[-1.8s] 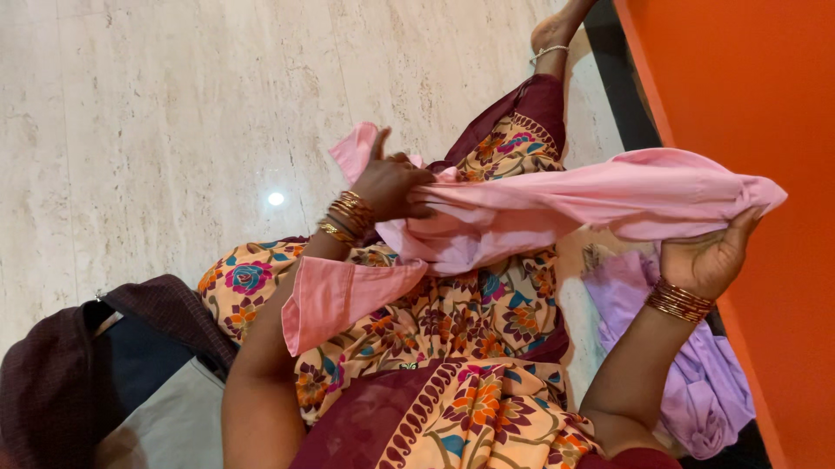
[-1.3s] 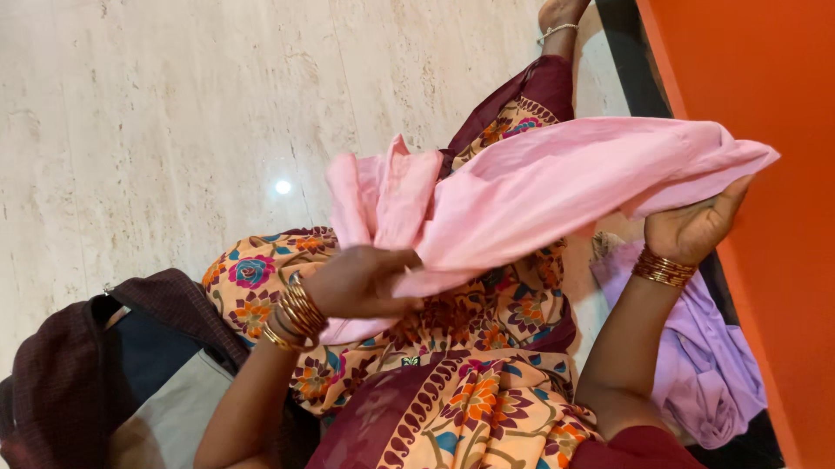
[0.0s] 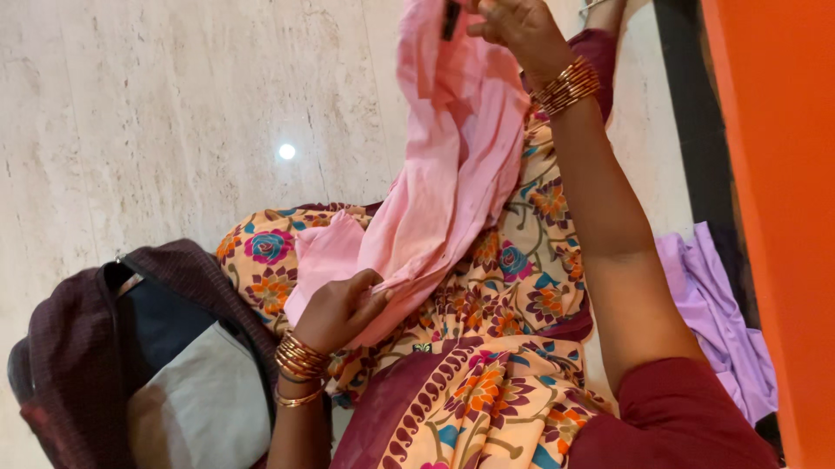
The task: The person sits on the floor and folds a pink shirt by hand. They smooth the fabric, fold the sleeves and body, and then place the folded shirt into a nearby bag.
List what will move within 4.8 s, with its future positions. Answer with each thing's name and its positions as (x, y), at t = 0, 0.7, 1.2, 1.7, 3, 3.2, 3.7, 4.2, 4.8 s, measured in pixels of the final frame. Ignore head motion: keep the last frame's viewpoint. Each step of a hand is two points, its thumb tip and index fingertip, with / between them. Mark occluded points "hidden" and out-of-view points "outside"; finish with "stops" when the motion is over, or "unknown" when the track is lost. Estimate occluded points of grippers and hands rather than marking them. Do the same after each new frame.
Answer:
pink shirt: (437, 189) (415, 215) (410, 214) (421, 219) stops
left hand: (387, 295)/(377, 285) (400, 158)/(392, 177) (376, 172)/(377, 176) (405, 152)/(401, 150) (413, 160)/(411, 167) stops
right hand: (494, 3)/outside (454, 167)/(454, 164) (427, 161)/(433, 157) (436, 160)/(438, 155) (422, 161)/(421, 154) (420, 163)/(419, 155) (420, 165)/(417, 157) (422, 167)/(419, 162) (416, 169)/(416, 162)

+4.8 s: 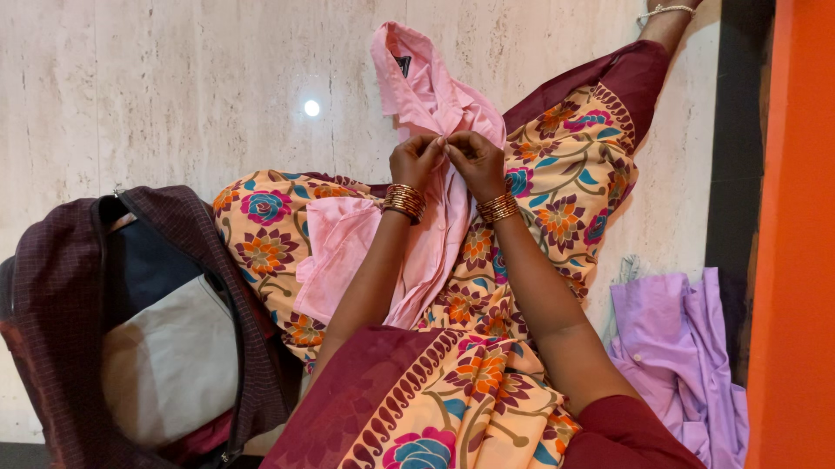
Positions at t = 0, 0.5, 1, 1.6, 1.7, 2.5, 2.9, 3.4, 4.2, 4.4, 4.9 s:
pink shirt: (441, 202) (438, 198) (396, 130) (395, 137) (387, 140) (386, 149) (385, 148) (381, 149) (377, 155) stops
left hand: (441, 138)/(443, 140) (436, 131)/(440, 134) (306, 14)/(290, 6) (338, 237)/(335, 241) (356, 260)/(360, 269) (393, 254)/(380, 252) (418, 230)/(396, 234) (400, 231)/(399, 230) (415, 235)/(410, 233) (422, 237)/(414, 240) (421, 239)/(416, 238)
right hand: (448, 148)/(449, 140) (461, 135)/(454, 132) (459, 145)/(454, 138) (403, 215)/(399, 205) (377, 279)/(375, 235) (451, 238)/(446, 217) (431, 234)/(438, 210) (451, 230)/(445, 219) (446, 225)/(444, 215) (437, 229)/(436, 223) (440, 235)/(432, 230)

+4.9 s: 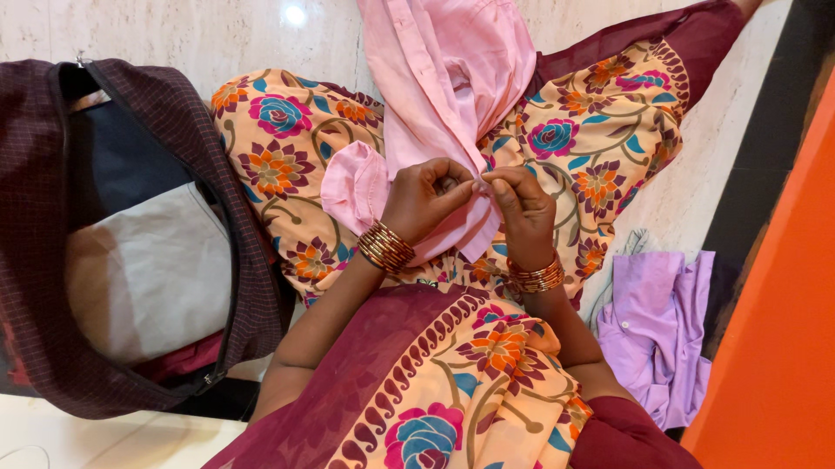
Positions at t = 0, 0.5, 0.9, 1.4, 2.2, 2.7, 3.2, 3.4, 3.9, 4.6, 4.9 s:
pink shirt: (441, 83) (443, 83) (441, 82) (438, 78) (443, 77) (477, 138) (470, 168) (454, 180) (495, 178) (557, 181) (557, 178)
left hand: (475, 184)/(467, 183) (476, 190)/(467, 186) (473, 187)/(469, 180) (471, 176)/(476, 175) (467, 175)/(470, 175) (419, 281)/(414, 282) (526, 336)/(529, 335) (529, 334)/(532, 335) (528, 331)/(530, 330) (542, 309)/(546, 307) (527, 252)/(529, 253)
right hand: (497, 184)/(488, 177) (487, 193)/(490, 183) (489, 190)/(504, 159) (479, 184)/(500, 159) (487, 180)/(492, 149) (524, 161)/(523, 145) (487, 103)/(486, 91) (401, 106)/(398, 72) (652, 37)/(632, 12) (697, 134)/(700, 125) (607, 124)/(602, 115)

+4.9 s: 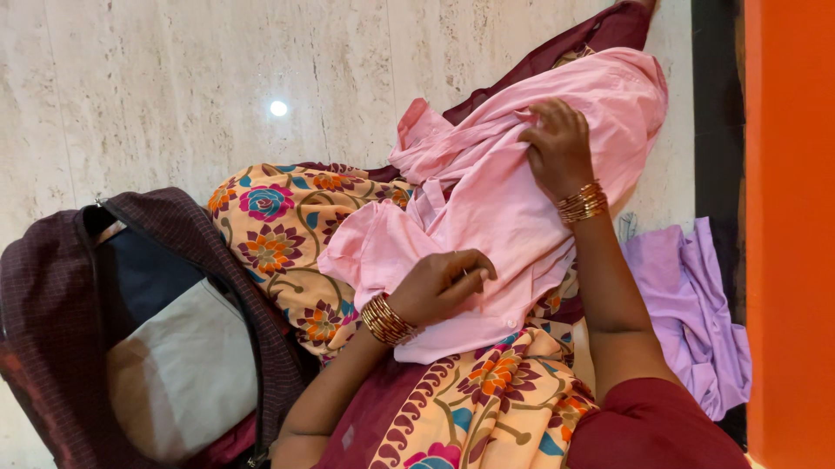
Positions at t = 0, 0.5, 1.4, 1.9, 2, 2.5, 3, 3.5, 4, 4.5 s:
pink shirt: (498, 202) (525, 181) (508, 215) (538, 194) (541, 189) (547, 197) (496, 157) (477, 19) (455, 87) (469, 88)
left hand: (484, 275)/(488, 275) (517, 229)/(512, 199) (478, 344)/(504, 333) (434, 264)/(445, 245) (442, 257)/(445, 247) (395, 203)/(409, 199) (310, 101)/(313, 101) outside (282, 72)/(268, 48) (448, 186)/(438, 149)
right hand: (532, 144)/(526, 138) (614, 166)/(605, 160) (483, 136)/(481, 123) (829, 228)/outside (791, 229)/(831, 233) (677, 168)/(677, 159) (597, 199)/(604, 142) (584, 100)/(590, 92) (573, 98)/(586, 50) (576, 51)/(576, 40)

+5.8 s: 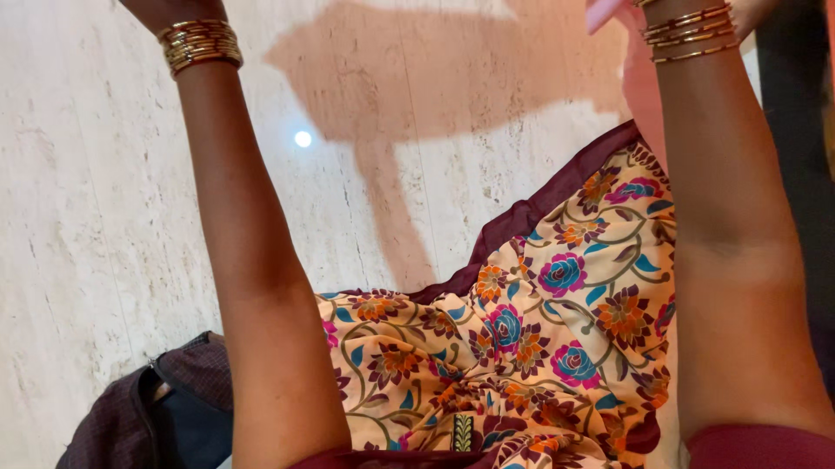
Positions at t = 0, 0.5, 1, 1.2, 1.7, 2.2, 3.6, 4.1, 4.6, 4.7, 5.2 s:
pink shirt: (637, 59) (388, 92) (395, 142) (384, 152) (376, 144) (371, 153) (434, 148) (436, 162) (454, 165) (480, 147) (421, 151)
left hand: (288, 81)/(278, 92) (252, 211)/(254, 209) (280, 284)/(286, 275) (288, 298)/(282, 291) (268, 288)/(268, 288) (292, 283)/(293, 281) (280, 145)/(270, 144) (287, 156)/(272, 153) (315, 168)/(300, 152) (370, 203)/(366, 178) (229, 153)/(171, 133)

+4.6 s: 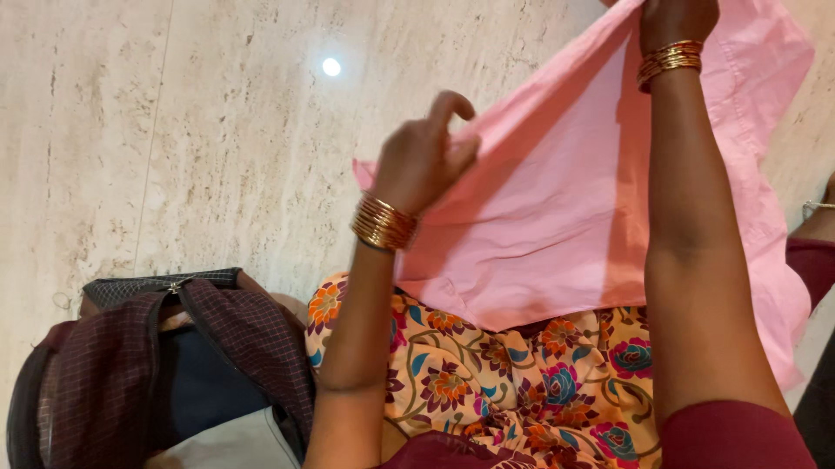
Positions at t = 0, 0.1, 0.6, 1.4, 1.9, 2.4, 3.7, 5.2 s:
pink shirt: (581, 182) (581, 164) (565, 160) (574, 119) (554, 106) (555, 112) (602, 99) (580, 90)
left hand: (476, 145)/(467, 121) (536, 208)/(541, 180) (374, 86)/(329, 42) (447, 129)/(412, 66) (412, 144)/(391, 79) (491, 217)/(492, 196) (446, 164)/(440, 160) (416, 192)/(410, 194)
right hand: outside outside outside outside (541, 81)/(562, 40) (528, 289)/(531, 276) (440, 196)/(434, 199) (713, 262)/(735, 247)

